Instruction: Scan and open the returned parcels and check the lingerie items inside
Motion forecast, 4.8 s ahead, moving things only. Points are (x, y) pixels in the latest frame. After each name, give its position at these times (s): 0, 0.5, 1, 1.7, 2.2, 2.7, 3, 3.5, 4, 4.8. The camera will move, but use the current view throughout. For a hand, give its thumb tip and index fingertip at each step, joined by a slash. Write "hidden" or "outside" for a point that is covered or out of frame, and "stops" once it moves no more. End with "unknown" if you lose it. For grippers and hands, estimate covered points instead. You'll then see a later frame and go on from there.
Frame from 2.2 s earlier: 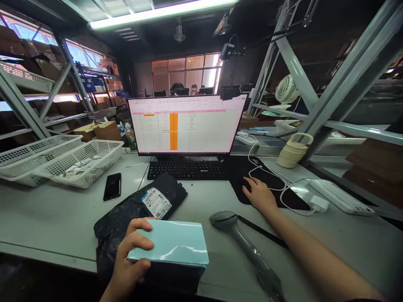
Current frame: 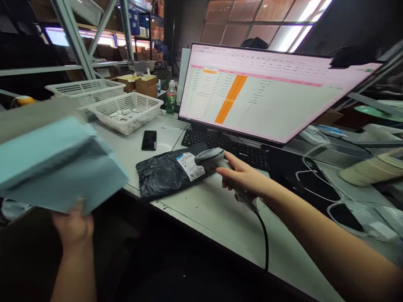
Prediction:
grey barcode scanner: (225, 170) (222, 166) (219, 163) (247, 195) (248, 203) stops
black plastic mailer bag: (171, 172) (171, 172) (171, 172) (172, 175) (169, 177) (169, 178) (169, 178) (172, 173) (150, 167) (167, 183)
black computer mouse: hidden hidden hidden (308, 191) (296, 180) (297, 183) (298, 182) (299, 168) (302, 186) (302, 186)

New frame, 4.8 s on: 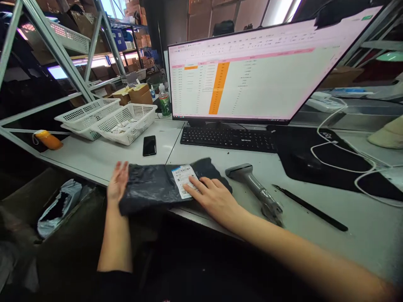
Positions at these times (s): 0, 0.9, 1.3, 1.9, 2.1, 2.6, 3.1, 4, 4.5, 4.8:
black plastic mailer bag: (170, 185) (175, 184) (180, 187) (176, 185) (173, 188) (172, 196) (175, 200) (178, 204) (178, 192) (188, 197)
slim black knife: (311, 208) (298, 192) (293, 185) (195, 156) hidden hidden hidden (222, 169) (284, 170) (287, 179)
left hand: (122, 170)/(123, 164) (164, 189)/(161, 190) (172, 184)/(169, 188) (155, 173)/(162, 178) (159, 174)/(163, 180) (173, 171)/(172, 175) (181, 175)/(179, 181) (185, 173)/(177, 182) (171, 168)/(163, 178) (189, 179)/(176, 184)
right hand: (201, 195)/(185, 189) (275, 184)/(273, 172) (285, 186)/(279, 182) (189, 160)/(186, 154) (184, 157)/(187, 144) (201, 161)/(206, 144) (202, 184)/(198, 182) (194, 175)/(194, 180) (272, 169)/(272, 172) (226, 182)/(222, 179)

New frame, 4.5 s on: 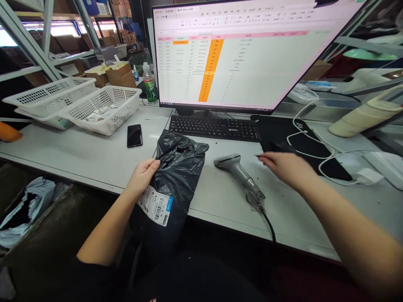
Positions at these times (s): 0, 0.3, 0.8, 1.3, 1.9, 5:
black plastic mailer bag: (169, 189) (178, 193) (164, 200) (168, 207) (170, 210) (207, 159)
slim black knife: (268, 158) (273, 168) (282, 187) stops
clear plastic zip bag: hidden hidden (154, 198) (168, 192) (178, 166) (188, 182)
lilac bra: hidden hidden (151, 204) (165, 202) (172, 183) (157, 182)
left hand: (160, 160)/(151, 171) (179, 172)/(165, 178) (122, 162)/(126, 163) (154, 173)/(156, 153) (146, 175)/(148, 167) unknown
right hand: (257, 157)/(257, 159) (219, 174)/(214, 170) (215, 206)/(218, 213) (187, 202)/(165, 185) (186, 159)/(176, 161) (234, 114)/(236, 112)

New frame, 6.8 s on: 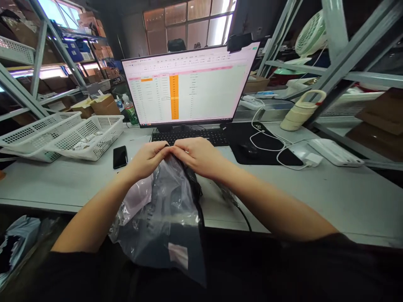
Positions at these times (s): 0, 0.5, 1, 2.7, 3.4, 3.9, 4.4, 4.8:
clear plastic zip bag: (161, 214) (154, 187) (158, 182) (161, 194) (164, 198) (152, 191) (140, 169) (140, 169)
lilac bra: (135, 199) (135, 183) (131, 185) (138, 186) (134, 187) (176, 171) (214, 143) (165, 181)
left hand: (170, 147)/(163, 159) (141, 126)/(136, 138) (144, 118)/(140, 132) (147, 161)/(149, 150) (123, 184)/(116, 174) (105, 188)/(106, 178) (144, 191)/(129, 157) (145, 187)/(144, 173)
right hand: (170, 150)/(177, 159) (176, 166)/(191, 174) (187, 163)/(184, 166) unknown

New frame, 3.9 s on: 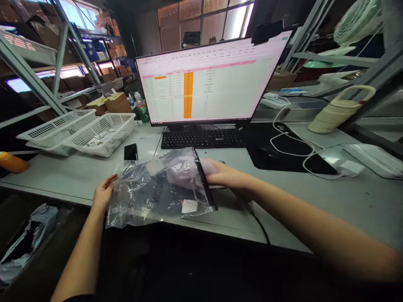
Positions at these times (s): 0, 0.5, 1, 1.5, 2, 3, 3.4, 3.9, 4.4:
clear plastic zip bag: (161, 190) (150, 177) stops
lilac bra: (188, 172) (233, 145) (175, 182) (187, 201) (184, 194) (174, 183) (168, 185) (166, 201) (182, 207)
left hand: (115, 185)/(117, 175) (154, 192)/(140, 156) (155, 187)/(154, 173) (147, 193)/(149, 189) (121, 170)/(128, 175) (133, 167)/(144, 164) (137, 166)/(147, 163) (158, 179)/(156, 162) (187, 186)/(186, 170)
right hand: (200, 182)/(193, 172) (237, 159)/(217, 149) (196, 174)/(192, 170) (209, 163)/(205, 169) (218, 184)/(216, 175) (208, 181)/(200, 168) (192, 179)/(183, 165) (246, 148)/(250, 138) (263, 150)/(263, 145)

